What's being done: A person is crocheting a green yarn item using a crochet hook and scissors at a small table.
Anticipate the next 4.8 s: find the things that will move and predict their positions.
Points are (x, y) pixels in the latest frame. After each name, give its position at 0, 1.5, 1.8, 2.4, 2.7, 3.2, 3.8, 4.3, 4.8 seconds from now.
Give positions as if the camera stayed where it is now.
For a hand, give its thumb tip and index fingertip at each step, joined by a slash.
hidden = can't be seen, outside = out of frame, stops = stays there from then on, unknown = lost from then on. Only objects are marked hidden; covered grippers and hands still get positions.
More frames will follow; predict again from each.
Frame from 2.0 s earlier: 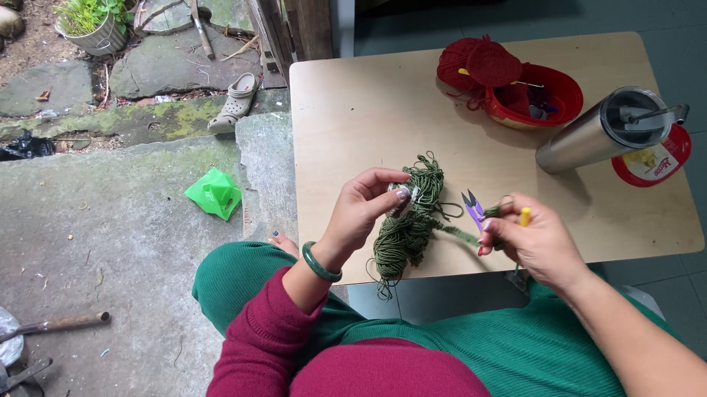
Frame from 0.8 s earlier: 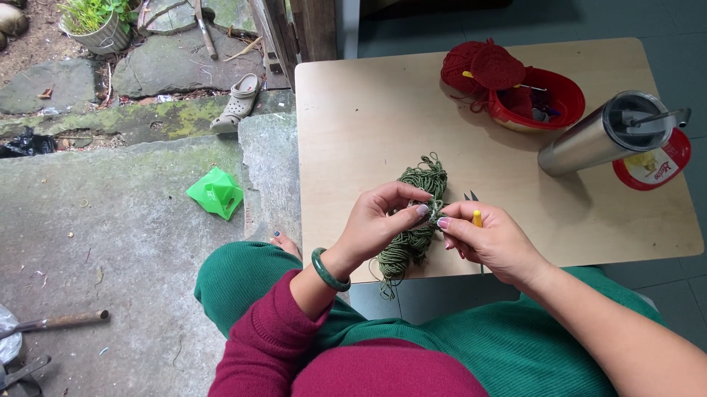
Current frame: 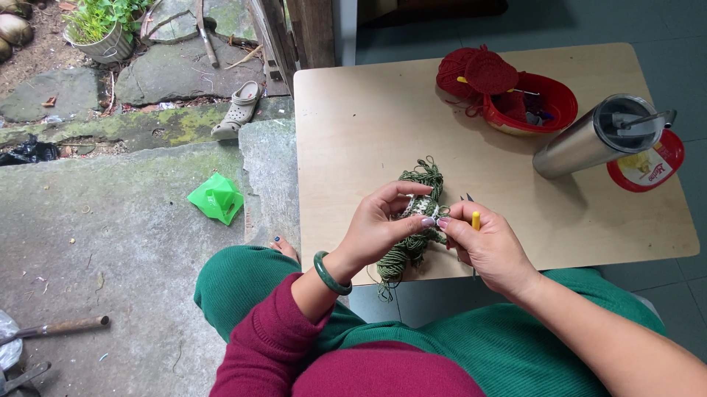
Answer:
purple thread snips: (468, 202) (471, 222) stops
yellow-handled crochet hook: (476, 226) (535, 256) (498, 289) (454, 309) (451, 315) (455, 307) (447, 267) stops
green and white crocheted piece: (424, 213) (415, 218) (415, 234) (417, 263) (418, 276) (415, 270) (422, 265) (427, 261) (430, 259)
left hand: (432, 222)/(429, 185) (414, 229)/(419, 192) (407, 240)/(417, 207) (405, 275)/(428, 240) (401, 286)/(422, 253) (409, 278)/(424, 256) (420, 275)/(435, 251) (420, 269)/(433, 248) (423, 264)/(434, 240)
right hand: (444, 221)/(441, 225) (590, 216)/(513, 241) (521, 313)/(494, 298) (464, 338)/(444, 320) (453, 325)/(441, 326) (476, 345)/(448, 315) (449, 276)/(446, 260) stops

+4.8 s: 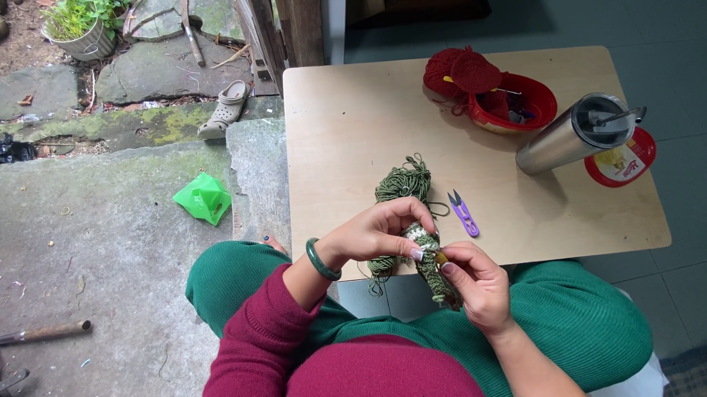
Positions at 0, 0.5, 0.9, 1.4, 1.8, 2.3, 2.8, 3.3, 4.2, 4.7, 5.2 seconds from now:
yellow-handled crochet hook: (442, 260) (444, 256) (447, 249) (450, 250) (454, 242) (450, 246) (452, 256) (456, 264) (448, 259) stops
green and white crocheted piece: (426, 249) (429, 244) (432, 243) (433, 242) (433, 239) (427, 233) (434, 251) (438, 257) (434, 241) stops
left hand: (419, 254)/(430, 230) (423, 250)/(426, 226) (430, 250)/(439, 227) (437, 254)/(446, 228) (428, 245)/(439, 219) (424, 242)/(436, 224) (432, 258)/(446, 233) (439, 263)/(452, 240) (425, 243)/(442, 241) (433, 239)/(452, 212) (431, 245)/(447, 226)
right hand: (446, 265)/(442, 255) (448, 260)/(444, 253) (449, 254)/(448, 245) (447, 252)/(441, 247) (458, 247)/(453, 238) (456, 250)/(451, 242) (455, 258)/(451, 253) (454, 262)/(449, 254) (455, 265)/(452, 239) (450, 265)/(455, 234) (440, 272)/(442, 236)

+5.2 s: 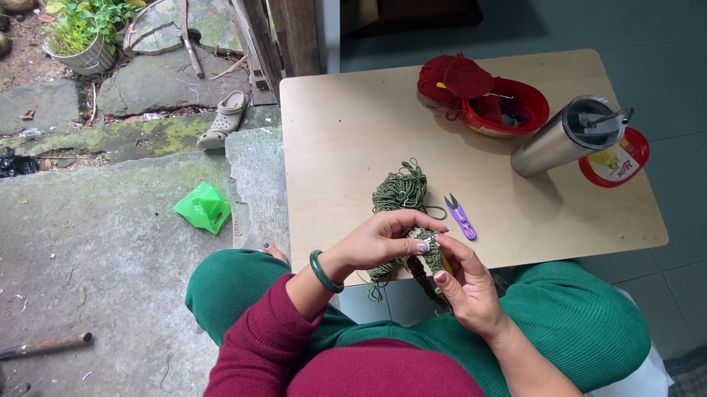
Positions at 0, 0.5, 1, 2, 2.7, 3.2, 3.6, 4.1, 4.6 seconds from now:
green and white crocheted piece: (428, 247) (429, 248) (427, 250) (426, 251) (424, 258) (424, 261) (420, 261) (427, 254) (427, 240)
left hand: (427, 248)/(443, 229) (426, 251)/(444, 231) (429, 254)/(448, 232) (429, 229)/(437, 234) (432, 233)/(437, 240) (432, 237)/(437, 245) (431, 237)/(437, 239) (428, 236)/(442, 231) (427, 234)/(440, 206)
right hand: (437, 275)/(438, 239) (448, 272)/(449, 242) (442, 273)/(438, 247) (447, 261)/(440, 249) (444, 266)/(442, 252) (444, 268)/(444, 256) (443, 265)/(445, 253) stops

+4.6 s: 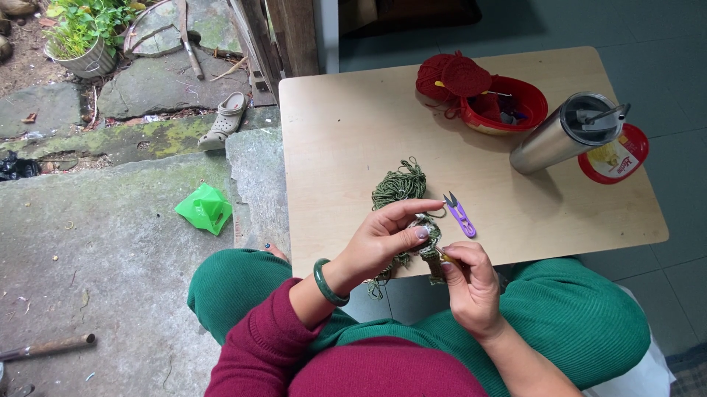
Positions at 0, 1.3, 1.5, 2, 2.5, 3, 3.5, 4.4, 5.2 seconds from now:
yellow-handled crochet hook: (447, 259) (451, 253) (460, 256) (448, 260) (447, 262) (445, 251) (449, 261) (448, 260) (473, 268)
green and white crocheted piece: (426, 238) (417, 230) (416, 234) (419, 225) (420, 227) (420, 234) (422, 241) (420, 240) (415, 234)
left hand: (427, 233)/(439, 205) (425, 250)/(431, 198) (419, 244)/(430, 214) (420, 238)/(425, 223) (419, 239)/(428, 232) (418, 248)/(421, 225) (415, 251)/(419, 234) (420, 251)/(421, 226) (410, 251)/(413, 224)
right hand: (447, 263)/(449, 251) (451, 256)/(451, 247) (458, 257)/(459, 247) (422, 267)/(425, 261) (435, 265)/(433, 268) (447, 248)/(433, 253) (445, 268)/(441, 247) (442, 259)/(437, 241) (452, 256)/(451, 244)

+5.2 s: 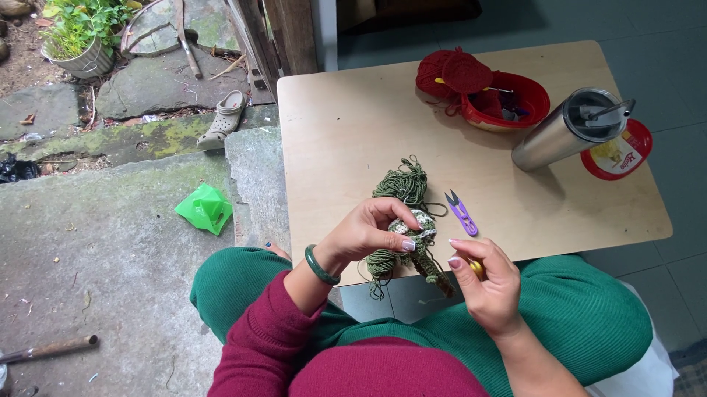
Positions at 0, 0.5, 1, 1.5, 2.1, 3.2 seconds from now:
left hand: (411, 250)/(414, 223) (421, 258)/(425, 233) (422, 248)/(426, 229) (425, 242)/(429, 226) stops
right hand: (455, 255)/(453, 242) (439, 259)/(438, 264) (438, 266)/(440, 274) (443, 266)/(442, 273) (441, 267)/(442, 273) (432, 263)/(439, 243)

